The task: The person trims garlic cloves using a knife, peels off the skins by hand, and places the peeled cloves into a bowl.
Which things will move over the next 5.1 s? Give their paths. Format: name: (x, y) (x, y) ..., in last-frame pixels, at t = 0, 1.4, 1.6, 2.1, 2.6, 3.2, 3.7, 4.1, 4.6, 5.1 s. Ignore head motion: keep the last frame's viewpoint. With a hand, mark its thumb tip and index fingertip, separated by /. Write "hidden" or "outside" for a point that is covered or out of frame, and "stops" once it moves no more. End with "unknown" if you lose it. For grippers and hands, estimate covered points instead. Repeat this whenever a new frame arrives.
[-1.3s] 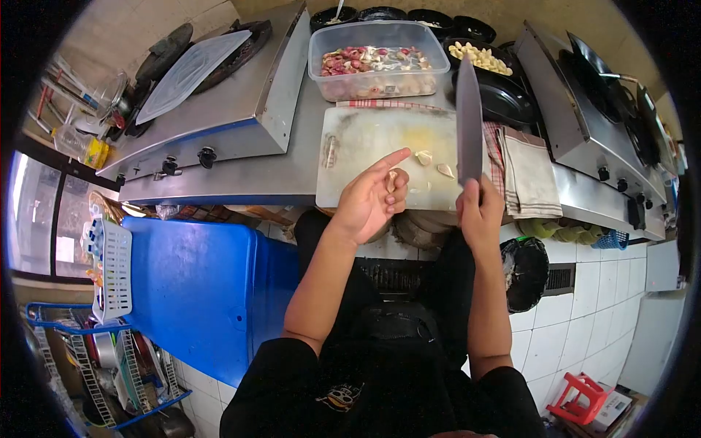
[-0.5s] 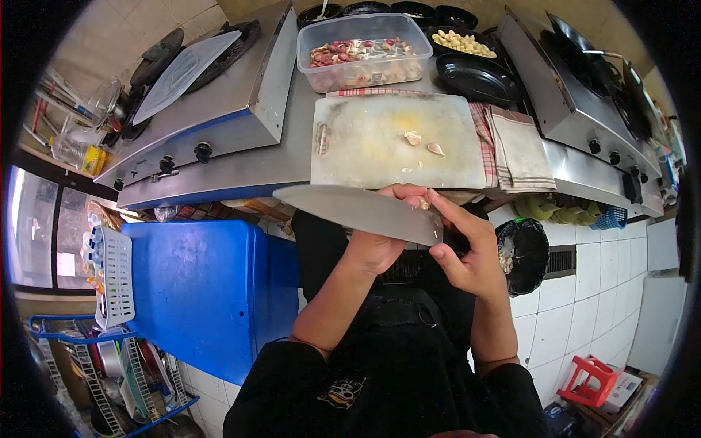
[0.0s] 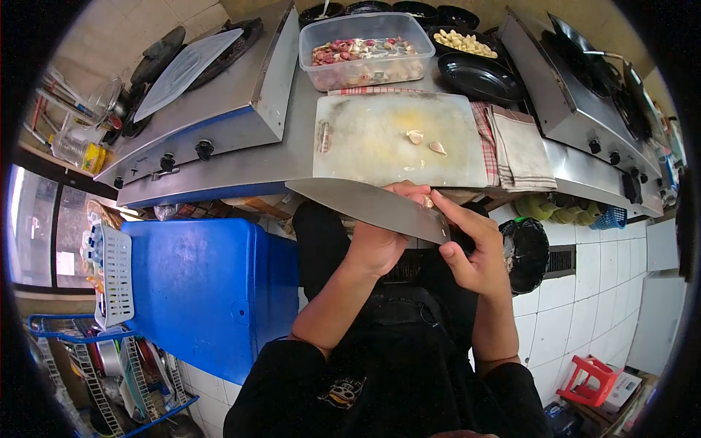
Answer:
large kitchen knife with black handle: (389, 211) (476, 169) (480, 171) (475, 175) (456, 175) (458, 173) (485, 175) (469, 178) stops
garlic clove: (428, 203) (434, 209) (435, 215) (437, 199) (442, 205) (450, 211) (447, 214) (447, 219) (453, 222) (448, 214)
left hand: (411, 202)/(420, 189) (446, 219)/(439, 193) (442, 222)/(439, 200) (431, 201)/(431, 188) (441, 210)/(439, 192) (449, 219)/(442, 199) (451, 228)/(454, 205) (451, 231)/(453, 205) (458, 233)/(453, 208) (448, 224)/(446, 206)
right hand: (437, 248)/(437, 194) (483, 226)/(441, 227) (482, 228)/(442, 233) (479, 227)/(443, 231) (482, 229)/(470, 195) (476, 236)/(455, 211) (492, 225)/(458, 227) (486, 237)/(461, 205) (480, 248)/(458, 222) (487, 232)/(462, 206)

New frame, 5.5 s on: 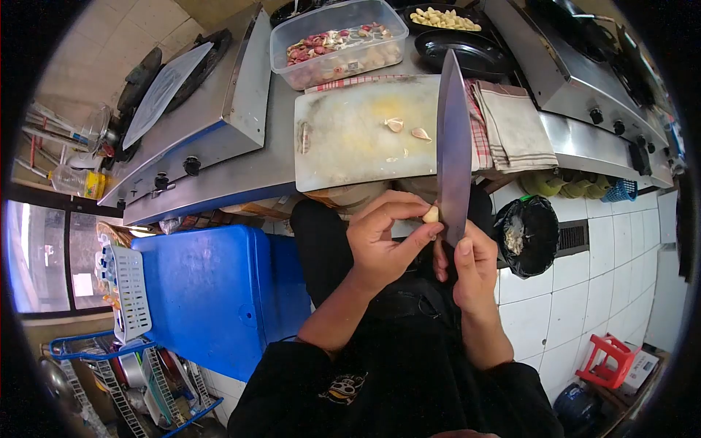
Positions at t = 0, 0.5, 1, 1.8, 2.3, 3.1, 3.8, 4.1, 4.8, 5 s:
large kitchen knife with black handle: (455, 164) (469, 165) (456, 171) (463, 172) (463, 172) (458, 171) (466, 171) (470, 173) (452, 176) (496, 172)
garlic clove: (432, 215) (432, 214) (428, 220) (431, 226) (431, 225) (433, 229) (428, 218) (431, 221) (415, 208) (390, 197)
left hand: (433, 227)/(423, 208) (432, 220)/(431, 198) (428, 231)/(424, 204) (432, 237)/(428, 211) (432, 236)/(428, 210) (435, 241)/(433, 214) (427, 221)/(433, 202) (435, 228)/(433, 204) (411, 212)/(427, 198) (383, 199)/(398, 190)
right hand: (466, 238)/(434, 211) (475, 227)/(439, 229) (471, 236)/(442, 206) (480, 241)/(437, 227) (482, 239)/(437, 232) (478, 241)/(439, 248) (476, 218)/(442, 231) (478, 221)/(439, 232) (462, 233)/(430, 226) (494, 225)/(468, 215)

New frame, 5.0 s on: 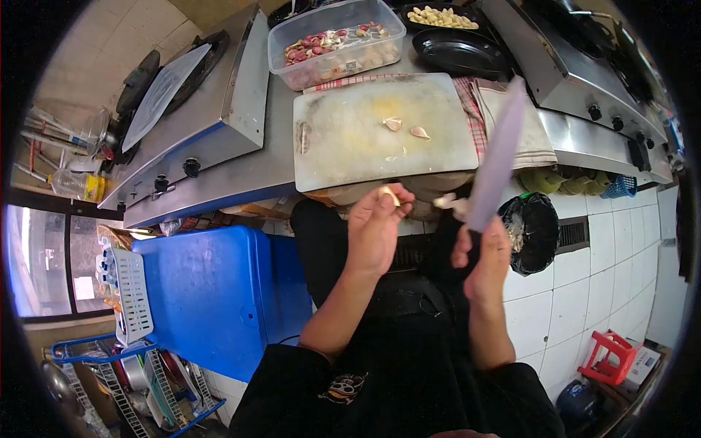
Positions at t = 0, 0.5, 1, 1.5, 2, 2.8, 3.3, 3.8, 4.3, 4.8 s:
large kitchen knife with black handle: (495, 170) (566, 235) (570, 231) (444, 103) (446, 109) (446, 109) (446, 109) (446, 109) (435, 104) (438, 103)
garlic clove: (390, 196) (415, 35) hidden hidden hidden hidden hidden hidden hidden hidden
left hand: (384, 198)/(398, 189) (425, 41)/(416, 41) outside (330, 108)/(335, 111) (339, 119)/(336, 122) (335, 120)/(335, 123) (335, 121)/(332, 124) (337, 119)/(337, 124) (336, 122)/(335, 121) (393, 128)/(389, 116)
right hand: (494, 223)/(468, 213) (557, 240)/(545, 247) (568, 242)/(564, 237) (472, 122)/(472, 108) (312, 312)/(305, 285) (366, 280)/(362, 248) (252, 284)/(230, 254) (463, 251)/(460, 211) (445, 129)/(450, 99) (465, 125)/(468, 105)

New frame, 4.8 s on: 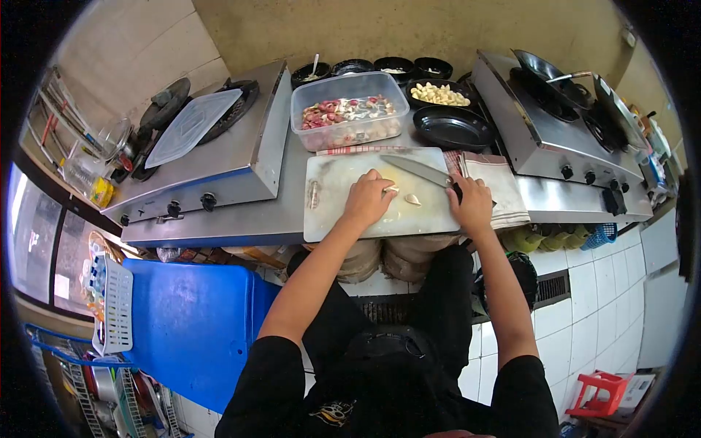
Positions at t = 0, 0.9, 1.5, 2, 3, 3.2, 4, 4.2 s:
large kitchen knife with black handle: (429, 174) (435, 150) (452, 205) (488, 206) (495, 212) (503, 219) (484, 203) (493, 210)
garlic clove: (391, 188) (365, 184) (389, 233) (402, 247) (410, 254) (408, 254) (411, 245) (415, 243)
left hand: (391, 194)/(389, 183) (356, 183)/(371, 175) (370, 233)/(389, 218) (395, 254)/(397, 241) (397, 259)/(394, 248) (399, 261)/(394, 251) (394, 253)/(396, 233) (397, 251)/(399, 233)
right hand: (450, 193)/(454, 176) (449, 185)/(426, 183) (456, 259)/(425, 260) (409, 261)/(436, 215) (407, 262)/(446, 212) (408, 262)/(453, 213) (407, 253)/(441, 222) (412, 250)/(445, 226)

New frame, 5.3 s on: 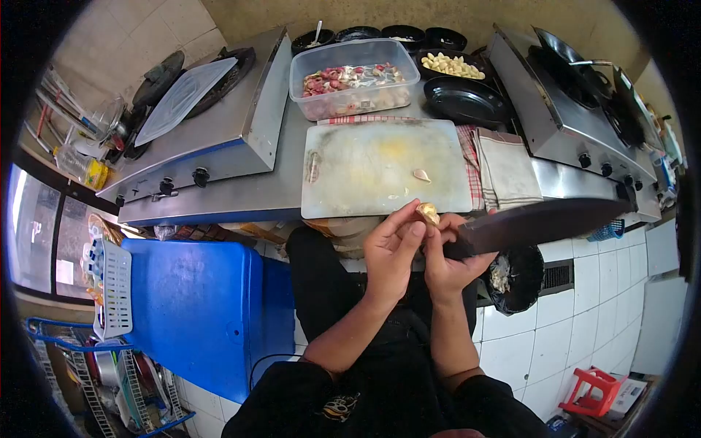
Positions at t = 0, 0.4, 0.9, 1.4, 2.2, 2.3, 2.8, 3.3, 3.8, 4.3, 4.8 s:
large kitchen knife with black handle: (526, 226) (514, 213) (514, 195) (507, 196) (470, 193) (469, 193) (455, 195) stops
left hand: (417, 226)/(415, 203) (425, 222)/(415, 198) (430, 227)/(425, 200) (425, 227)/(425, 204) (423, 222)/(426, 202) (423, 221)/(426, 204) (422, 221)/(421, 202) (421, 224)/(421, 204) (419, 227)/(423, 208) (418, 221)/(419, 204) (417, 226)/(415, 225)
right hand: (428, 228)/(483, 210) (428, 223)/(476, 211) (434, 224)/(470, 210) (439, 223)/(475, 206) (439, 221)/(457, 197) (439, 220)/(455, 197) (436, 219)/(443, 201) (434, 219)/(445, 199) (425, 223)/(443, 195) (429, 217)/(446, 194) (431, 220)/(445, 199)

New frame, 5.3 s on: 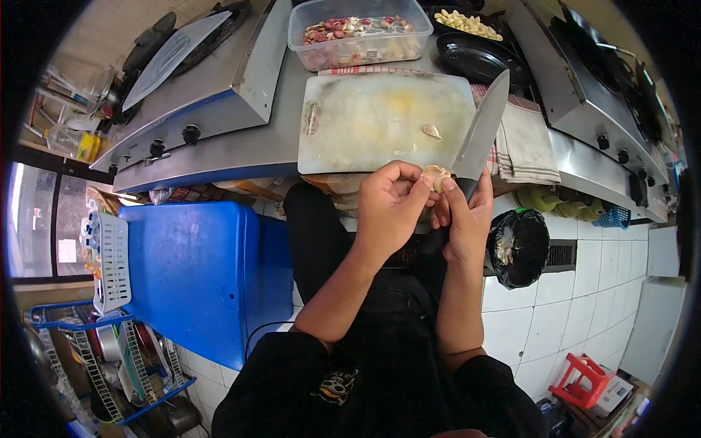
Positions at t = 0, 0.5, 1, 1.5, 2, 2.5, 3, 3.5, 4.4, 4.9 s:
large kitchen knife with black handle: (473, 151) (466, 150) (490, 147) (490, 135) (489, 140) (491, 139) (517, 42) outside (595, 325) (583, 323)
garlic clove: (436, 176) (437, 176) (440, 170) (442, 169) (448, 171) (459, 174) (489, 50) hidden hidden hidden
papery garlic skin: hidden hidden hidden hidden hidden (438, 163) (374, 133) (372, 132) (523, 258) hidden
left hand: (427, 176)/(426, 178) (426, 172)/(426, 173) (431, 173)/(432, 173) (431, 171)/(429, 175) (432, 167)/(429, 172) (426, 157)/(423, 162) (364, 134)/(358, 142) (362, 131)/(357, 139) (521, 255)/(516, 256) (540, 218)/(542, 215)
right hand: (447, 178)/(462, 158) (444, 182)/(465, 156) (441, 178)/(488, 153) (445, 178)/(496, 144) (456, 177)/(486, 149) (470, 176)/(485, 150) (494, 51)/(510, 42) (494, 9)/outside (576, 329)/(587, 329) (574, 340)/(572, 325)

